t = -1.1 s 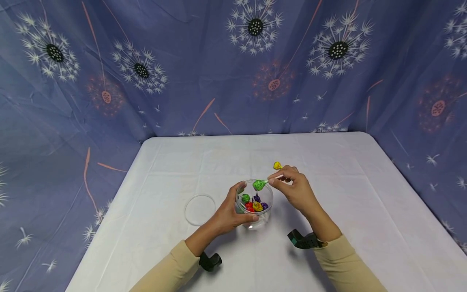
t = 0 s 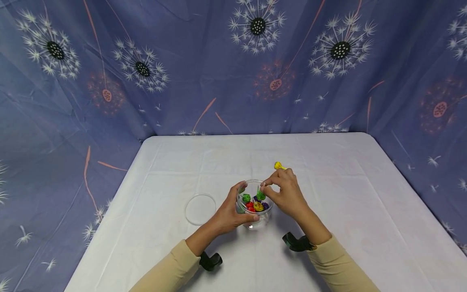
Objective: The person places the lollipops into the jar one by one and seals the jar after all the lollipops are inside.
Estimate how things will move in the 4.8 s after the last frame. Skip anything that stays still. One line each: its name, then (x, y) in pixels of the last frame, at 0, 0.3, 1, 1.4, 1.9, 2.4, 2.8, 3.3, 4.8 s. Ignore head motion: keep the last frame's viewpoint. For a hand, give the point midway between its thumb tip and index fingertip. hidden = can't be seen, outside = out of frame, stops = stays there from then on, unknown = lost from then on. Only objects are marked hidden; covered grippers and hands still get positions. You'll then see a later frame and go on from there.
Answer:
yellow lollipop: (279, 165) (279, 165) (279, 165) (279, 165) (279, 165) (279, 166) (279, 166) (280, 168) (258, 183)
right hand: (266, 190) (266, 190) (289, 166) (293, 166) (293, 169) (291, 170) (292, 171) (295, 171) (273, 179)

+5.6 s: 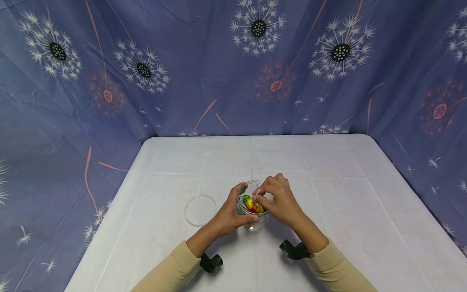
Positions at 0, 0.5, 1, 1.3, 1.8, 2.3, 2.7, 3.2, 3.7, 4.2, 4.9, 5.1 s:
left hand: (257, 200) (256, 200) (256, 200) (257, 200) (256, 200) (257, 200) (252, 199) (222, 200) (205, 208) stops
right hand: (258, 198) (257, 202) (265, 190) (270, 188) (270, 200) (266, 200) stops

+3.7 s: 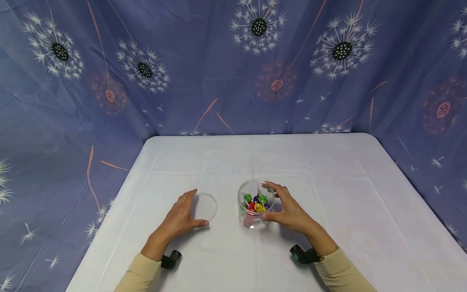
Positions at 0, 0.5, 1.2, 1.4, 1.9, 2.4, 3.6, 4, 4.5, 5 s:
clear round jar lid: (201, 208) (202, 209) (201, 209) (202, 209) (207, 201) (207, 192) (214, 187) (220, 188) (231, 187) (248, 187)
left hand: (206, 207) (202, 210) (202, 210) (202, 209) (206, 201) (207, 194) (211, 183) (220, 186) (232, 186) (247, 184)

